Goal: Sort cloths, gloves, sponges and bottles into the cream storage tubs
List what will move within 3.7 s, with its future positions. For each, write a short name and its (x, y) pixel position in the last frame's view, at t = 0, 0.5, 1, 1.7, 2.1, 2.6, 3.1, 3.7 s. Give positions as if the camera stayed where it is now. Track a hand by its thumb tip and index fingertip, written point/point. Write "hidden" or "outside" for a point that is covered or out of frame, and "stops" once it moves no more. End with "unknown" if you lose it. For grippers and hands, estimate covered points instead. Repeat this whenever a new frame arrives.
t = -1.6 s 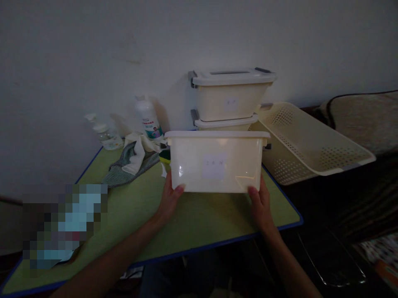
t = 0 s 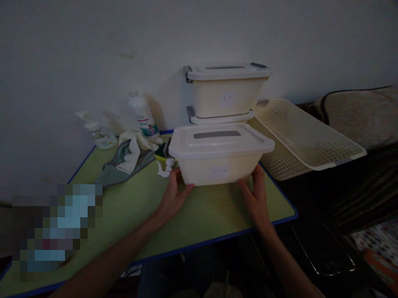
cream storage tub: (220, 164) (221, 169) (224, 175) stops
white tub lid with grey handle: (219, 138) (221, 144) (225, 148) (225, 148) (225, 147) (225, 146) (233, 120) (235, 56)
left hand: (194, 183)/(184, 168) (193, 188)/(184, 172) (194, 189)/(189, 170) (185, 187)/(172, 161) (185, 189)/(174, 161) (186, 188)/(172, 159) (183, 175)/(164, 138) (199, 82)/(189, 49)

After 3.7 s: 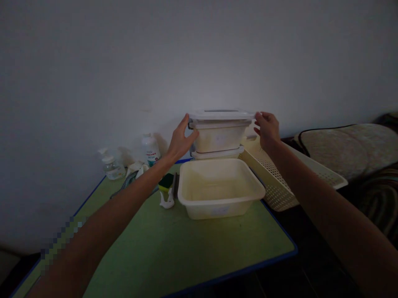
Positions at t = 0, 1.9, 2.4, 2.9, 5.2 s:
grey-green cloth: (126, 182) (126, 182) (126, 182) (126, 182) (128, 196)
left hand: (196, 131)/(189, 112) (186, 199)/(193, 196) (178, 198)/(188, 191) (158, 190)/(171, 176) (121, 178)/(118, 183)

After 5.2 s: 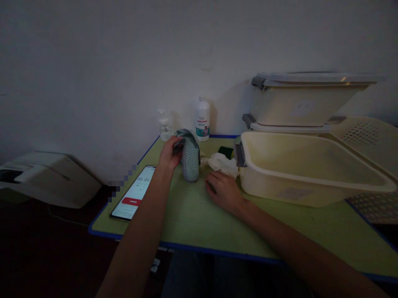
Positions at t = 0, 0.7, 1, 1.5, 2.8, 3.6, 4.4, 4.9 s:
yellow and green sponge: (225, 152) (225, 152) (225, 152) (226, 152) (207, 165) (214, 169) (214, 167) (205, 157)
left hand: (181, 136)/(179, 140) (209, 167)/(210, 157) (198, 163)/(205, 159) (225, 151)/(223, 143) (199, 154)/(205, 162) (218, 166)/(208, 166) (211, 155)/(208, 166) unknown
right hand: (207, 182)/(206, 184) (206, 189)/(205, 190) (207, 189)/(206, 190) (206, 192)/(202, 189) (209, 173)/(217, 166) (212, 171)/(220, 168) (216, 167)/(217, 167) (214, 173)/(216, 166)

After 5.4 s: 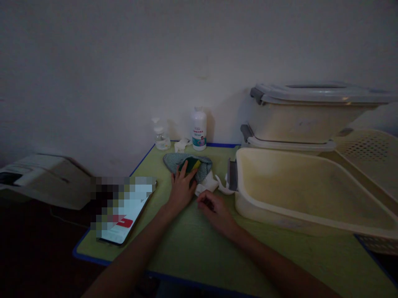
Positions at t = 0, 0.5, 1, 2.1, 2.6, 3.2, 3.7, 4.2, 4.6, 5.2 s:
yellow and green sponge: (192, 166) (194, 165) (181, 168) stops
white bottle with teal label: (199, 129) (199, 129) (199, 127) (193, 159) (196, 170) (197, 174) (198, 175) (197, 179) stops
left hand: (192, 180)/(196, 168) (196, 176)/(198, 172) (205, 144)/(196, 133) (204, 170)/(195, 162) (204, 181)/(197, 174) (207, 185)/(194, 178) (207, 183)/(197, 173) (206, 183)/(197, 173) (208, 186)/(198, 175) (203, 184)/(197, 175)
right hand: (200, 204)/(198, 205) (201, 204)/(198, 206) (202, 207)/(199, 207) (208, 199)/(207, 182) (194, 205)/(209, 172) (195, 208)/(209, 173) (197, 203)/(208, 171) (197, 205)/(207, 171) stops

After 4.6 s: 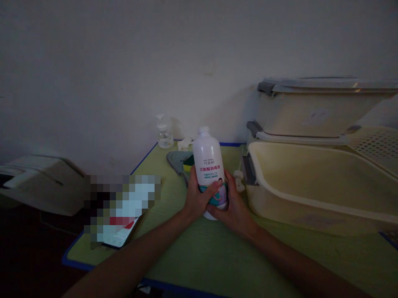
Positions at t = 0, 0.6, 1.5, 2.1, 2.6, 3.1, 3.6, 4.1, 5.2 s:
white bottle with teal label: (210, 173) (210, 174) (210, 176) (210, 179) (209, 179) (210, 179) (210, 181) (209, 182) (207, 183)
left hand: (220, 180)/(208, 170) (215, 178)/(206, 170) (203, 170)/(207, 169) (201, 169)/(204, 163) (202, 167)/(205, 164) (201, 163)/(205, 160) (199, 165)/(201, 154) (199, 164)/(197, 152) (190, 161)/(208, 164)

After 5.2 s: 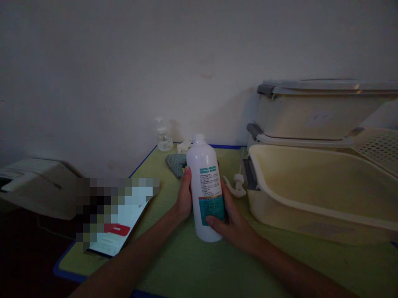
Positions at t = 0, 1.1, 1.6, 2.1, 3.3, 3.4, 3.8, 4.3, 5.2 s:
left hand: (188, 164)/(208, 167) (189, 166)/(205, 170) (199, 171)/(206, 169) (197, 170)/(199, 151) (222, 188)/(195, 146) (223, 188)/(196, 147) (196, 171)/(192, 148) (195, 165)/(192, 160) (228, 180)/(216, 155)
right hand: (205, 217)/(213, 171) (202, 218)/(214, 174) (202, 217)/(221, 176) (219, 195)/(218, 172) (203, 212)/(217, 175) (203, 211)/(217, 176) (204, 211)/(215, 177) (207, 214)/(212, 179) (219, 222)/(210, 178)

